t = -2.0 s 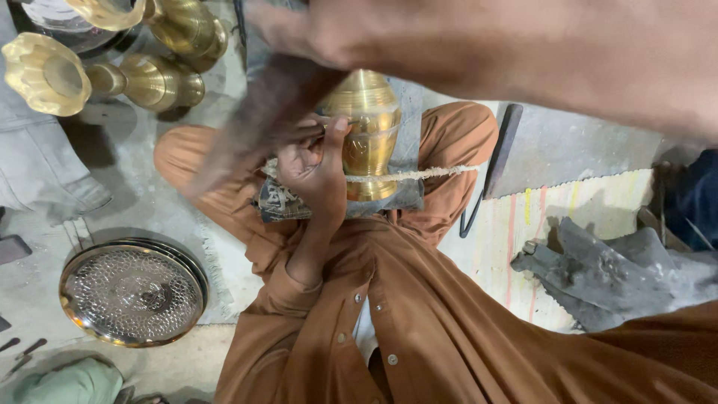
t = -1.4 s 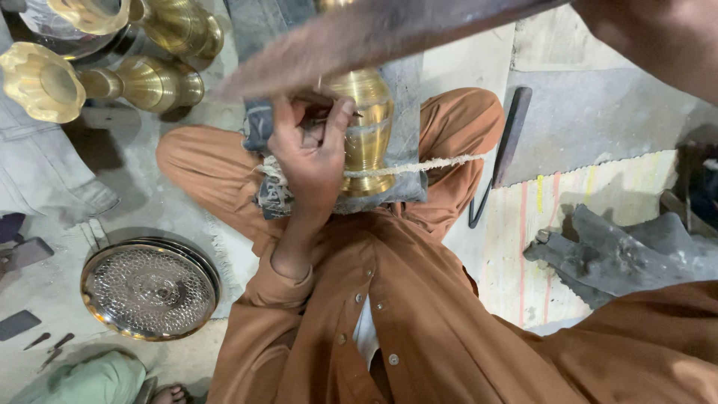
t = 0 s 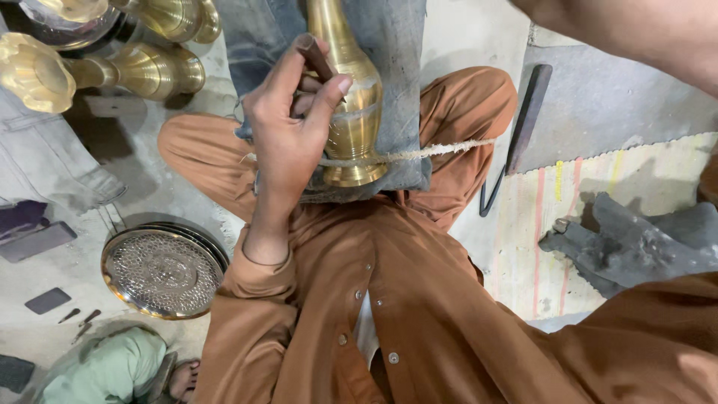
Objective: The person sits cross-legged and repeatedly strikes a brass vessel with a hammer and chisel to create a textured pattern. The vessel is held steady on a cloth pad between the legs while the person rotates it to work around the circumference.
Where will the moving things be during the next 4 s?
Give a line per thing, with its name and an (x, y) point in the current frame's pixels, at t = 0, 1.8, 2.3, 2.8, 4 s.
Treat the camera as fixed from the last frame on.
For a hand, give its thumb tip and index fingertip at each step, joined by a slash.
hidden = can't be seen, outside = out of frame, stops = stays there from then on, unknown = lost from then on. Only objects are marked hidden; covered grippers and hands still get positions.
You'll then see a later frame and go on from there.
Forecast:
wooden striking stick: hidden hidden (390, 49) (379, 46) (534, 30)
small metal chisel: (320, 67) (331, 96) (325, 104) (336, 96) (340, 93)
left hand: (345, 77)/(325, 43) (353, 91)/(335, 63) (353, 91)/(332, 68) (354, 95)/(337, 74) (357, 100)/(341, 80)

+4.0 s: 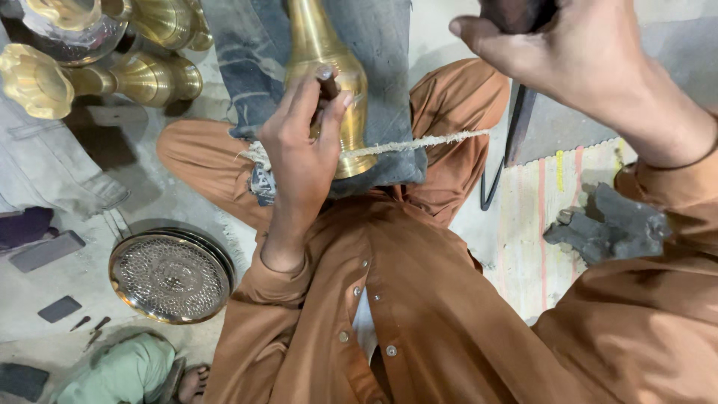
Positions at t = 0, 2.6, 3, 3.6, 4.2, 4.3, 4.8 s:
wooden striking stick: (516, 13) hidden (369, 10) (370, 34) outside (366, 39) (343, 10)
small metal chisel: (329, 88) (309, 70) (319, 75) (329, 83) (326, 73) (327, 90) (323, 77)
left hand: (345, 94)/(328, 75) (333, 79)/(303, 41) (343, 84)/(323, 54) (345, 85)/(327, 62) (345, 88)/(326, 54) (347, 88)/(328, 62) (344, 90)/(323, 58)

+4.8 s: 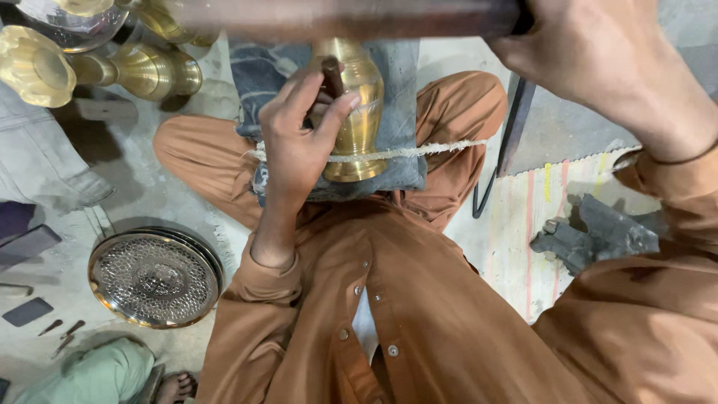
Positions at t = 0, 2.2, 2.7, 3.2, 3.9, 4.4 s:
wooden striking stick: (359, 17) hidden (488, 7) outside outside (486, 2)

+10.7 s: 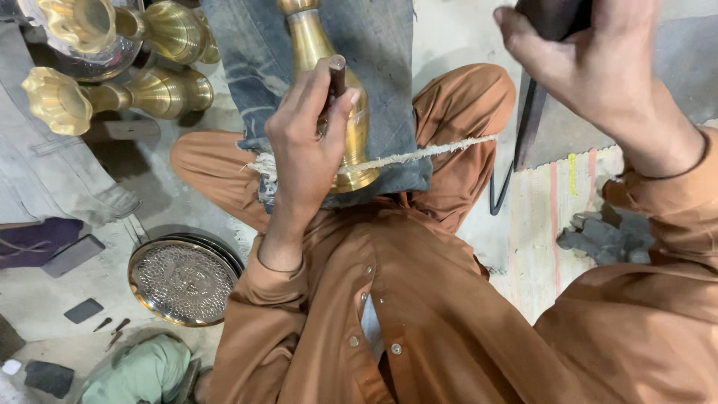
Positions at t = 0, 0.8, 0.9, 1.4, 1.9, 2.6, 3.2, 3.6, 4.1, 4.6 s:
wooden striking stick: (552, 16) (620, 15) (492, 23) (533, 31) (519, 31) (630, 33) (530, 34) (489, 33) (510, 49) hidden
small metal chisel: (337, 82) (331, 84) (336, 91) (336, 96) (335, 107) (327, 106) (328, 107) (327, 105) (330, 100) (328, 105)
left hand: (351, 95)/(332, 62) (350, 94)/(329, 65) (352, 96)/(335, 69) (352, 98)/(336, 77) (352, 106)/(334, 87) (345, 104)/(329, 84) (348, 105)/(332, 83) (345, 103)/(330, 79) (346, 104)/(332, 83) (343, 105)/(328, 91)
right hand: (531, 35)/(554, 15) (540, 66)/(552, 19) (524, 57)/(525, 11) (509, 57)/(529, 28) (520, 50)/(523, 22) (550, 66)/(568, 38) (540, 69)/(558, 47) (548, 73)/(571, 59) (494, 61)/(511, 47) unknown

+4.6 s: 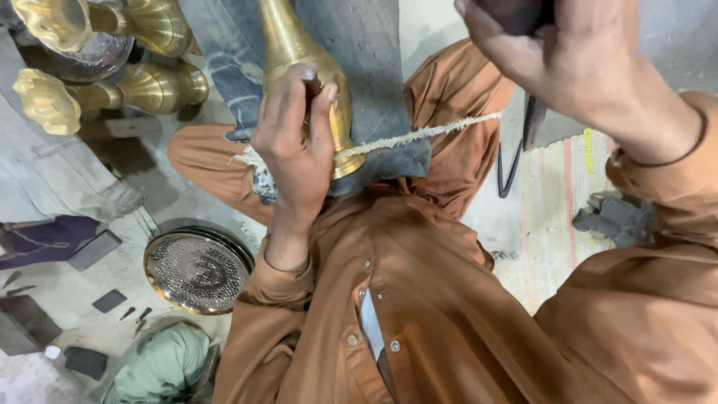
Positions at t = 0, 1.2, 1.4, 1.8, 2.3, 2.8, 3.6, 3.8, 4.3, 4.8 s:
wooden striking stick: hidden (362, 53) (365, 17) (529, 13) (547, 57) (497, 91) (535, 138) (564, 140) (523, 141) (464, 124)
small metal chisel: (311, 90) (313, 104) (314, 95) (184, 62) (370, 36) (397, 93) (400, 116) (402, 117) (399, 114) (395, 105)
left hand: (327, 88)/(310, 74) (330, 92)/(310, 80) (332, 90)/(313, 79) (218, 71)/(184, 32) (362, 79)/(376, 32) (368, 115)/(410, 100) (366, 130)/(417, 123) (367, 129)/(416, 122) (365, 128)/(413, 122) (364, 125)/(415, 111)

